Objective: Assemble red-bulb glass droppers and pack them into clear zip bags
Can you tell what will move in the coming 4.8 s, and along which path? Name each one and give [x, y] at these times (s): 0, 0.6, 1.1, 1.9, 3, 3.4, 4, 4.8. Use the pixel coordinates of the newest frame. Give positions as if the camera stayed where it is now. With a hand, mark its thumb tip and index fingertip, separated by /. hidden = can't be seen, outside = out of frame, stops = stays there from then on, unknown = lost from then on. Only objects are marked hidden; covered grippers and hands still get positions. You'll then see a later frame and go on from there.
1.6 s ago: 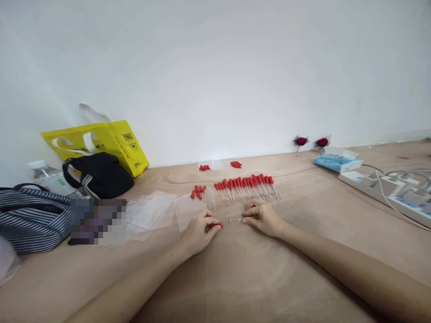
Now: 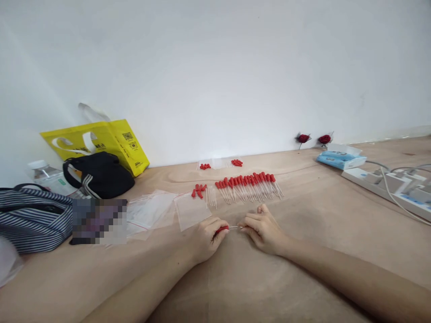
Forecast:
red rubber bulb: [223, 229] [222, 229] [228, 189] hidden hidden hidden hidden hidden
clear glass dropper tube: [236, 227] [233, 227] [236, 197] hidden hidden hidden hidden hidden
red rubber bulb: [200, 195] [200, 195] [200, 195] [199, 194] [215, 223] [217, 224] [216, 226] [218, 234]
clear glass dropper tube: hidden hidden hidden hidden [238, 217] [232, 223] [229, 228] [229, 233]
left hand: [227, 230]/[231, 232] [228, 230]/[232, 232] [204, 210]/[199, 197] [195, 195]/[200, 193] [218, 224]/[222, 224] [222, 225]/[224, 226] [220, 226]/[222, 229] [226, 237]/[226, 240]
right hand: [245, 227]/[242, 232] [239, 227]/[234, 232] [238, 203]/[235, 201] [216, 194]/[220, 197] [249, 220]/[241, 221] [242, 224]/[237, 225] [238, 232]/[233, 234] [235, 231]/[234, 239]

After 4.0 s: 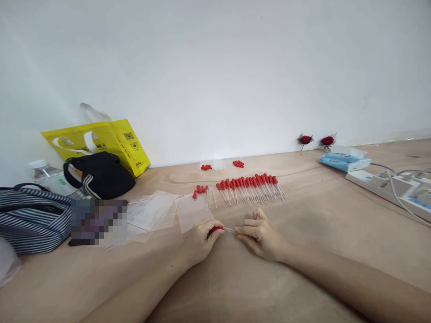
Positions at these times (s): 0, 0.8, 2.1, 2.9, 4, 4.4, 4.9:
red rubber bulb: [218, 229] [221, 237] [234, 187] hidden hidden hidden hidden
red rubber bulb: [195, 195] [195, 195] [195, 195] [192, 193] [220, 225] [223, 224] [218, 226]
clear glass dropper tube: hidden hidden hidden hidden [244, 216] [236, 221] [232, 227]
left hand: [222, 229]/[224, 232] [228, 240]/[228, 243] [211, 222]/[211, 214] [192, 195]/[190, 189] [223, 227]/[224, 228] [224, 226]/[229, 224] [224, 227]/[227, 228]
right hand: [241, 235]/[236, 237] [238, 234]/[237, 242] [233, 190]/[235, 192] [217, 196]/[219, 200] [248, 216]/[250, 220] [242, 225]/[238, 228] [239, 234]/[242, 239]

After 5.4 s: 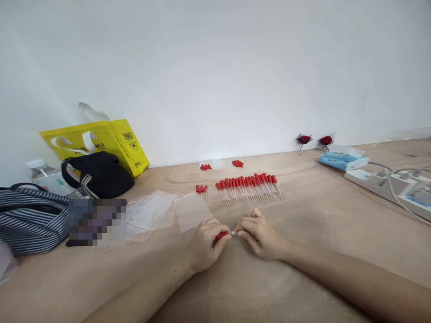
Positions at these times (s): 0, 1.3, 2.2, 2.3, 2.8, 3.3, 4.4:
red rubber bulb: [222, 235] [231, 187] hidden hidden hidden hidden hidden
red rubber bulb: hidden hidden hidden hidden [193, 193] [216, 230] [221, 218]
clear glass dropper tube: hidden hidden hidden hidden hidden [249, 204] [233, 219]
left hand: [229, 235]/[230, 239] [207, 219]/[201, 206] [199, 185]/[195, 188] [201, 186]/[197, 190] [198, 191]/[197, 189] [216, 234]/[219, 222] [224, 220]/[228, 223]
right hand: [241, 233]/[237, 237] [231, 191]/[230, 189] [209, 192]/[213, 194] [208, 193]/[212, 195] [212, 190]/[217, 196] [254, 212]/[246, 206] [241, 227]/[234, 226]

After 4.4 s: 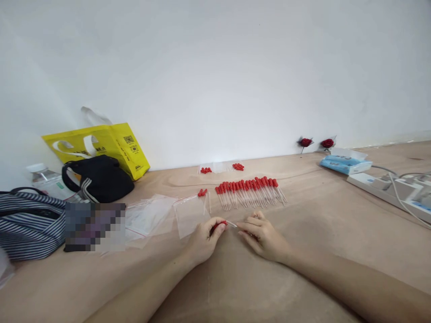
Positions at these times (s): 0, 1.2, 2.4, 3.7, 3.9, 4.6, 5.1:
red rubber bulb: [221, 223] [224, 233] [241, 190] hidden hidden hidden hidden
red rubber bulb: [200, 194] [200, 194] [200, 194] [216, 231] [217, 228] [221, 226] [217, 230]
clear glass dropper tube: hidden hidden hidden [245, 227] [243, 228] [236, 224] [232, 231]
left hand: [224, 226]/[228, 229] [227, 234]/[230, 239] [203, 215]/[200, 205] [216, 234]/[218, 225] [219, 230]/[223, 231] [222, 229]/[228, 227] [222, 230]/[225, 233]
right hand: [242, 233]/[235, 232] [240, 234]/[235, 237] [244, 194]/[243, 195] [255, 226]/[257, 224] [250, 228]/[253, 223] [245, 225]/[246, 228] [241, 236]/[239, 239]

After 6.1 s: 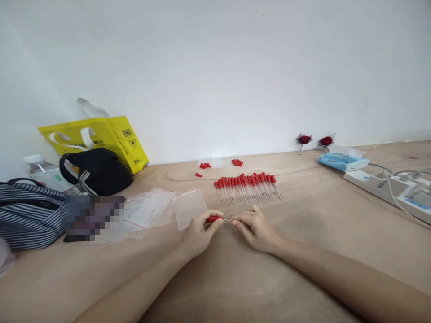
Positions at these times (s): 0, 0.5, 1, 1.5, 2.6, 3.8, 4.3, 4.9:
red rubber bulb: [215, 218] [206, 182] [209, 183] stops
clear glass dropper tube: [228, 220] [210, 196] [213, 196] stops
red rubber bulb: [199, 175] [199, 175] [199, 174] [200, 173] [192, 213] [220, 216] [219, 214] [219, 223]
clear glass dropper tube: [202, 198] [202, 198] [202, 198] [202, 198] hidden [236, 215] [232, 217] [232, 223]
left hand: [222, 222]/[222, 220] [212, 184]/[209, 180] unknown
right hand: [234, 224]/[230, 227] [244, 223]/[237, 216] [246, 223]/[239, 219] [245, 223]/[238, 221] [201, 200]/[205, 200] [246, 218]/[238, 218] [241, 225]/[234, 224] [246, 223]/[237, 227]

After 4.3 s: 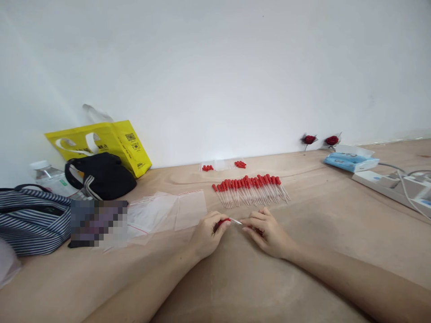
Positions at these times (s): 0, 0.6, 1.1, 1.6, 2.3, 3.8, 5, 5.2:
red rubber bulb: [224, 221] [225, 229] [226, 232] [226, 232] [245, 197] [270, 206] [245, 233] [243, 229]
clear glass dropper tube: [237, 222] [237, 228] [237, 232] [237, 231] [255, 205] [260, 216] [232, 239] [228, 239]
clear zip bag: [191, 209] [191, 209] [191, 209] [191, 209] [192, 207] [241, 239] stops
left hand: [229, 222]/[231, 225] [231, 230]/[233, 236] [232, 232]/[233, 237] [234, 233]/[233, 238] [203, 211]/[196, 201] [227, 257]/[233, 227] [230, 261]/[236, 233] [223, 257]/[229, 233]
right hand: [246, 229]/[239, 228] [252, 227]/[242, 232] [243, 229]/[240, 235] [242, 228]/[242, 237] [256, 208]/[250, 210] [268, 207]/[271, 204] [253, 226]/[252, 234] [261, 198]/[261, 204]

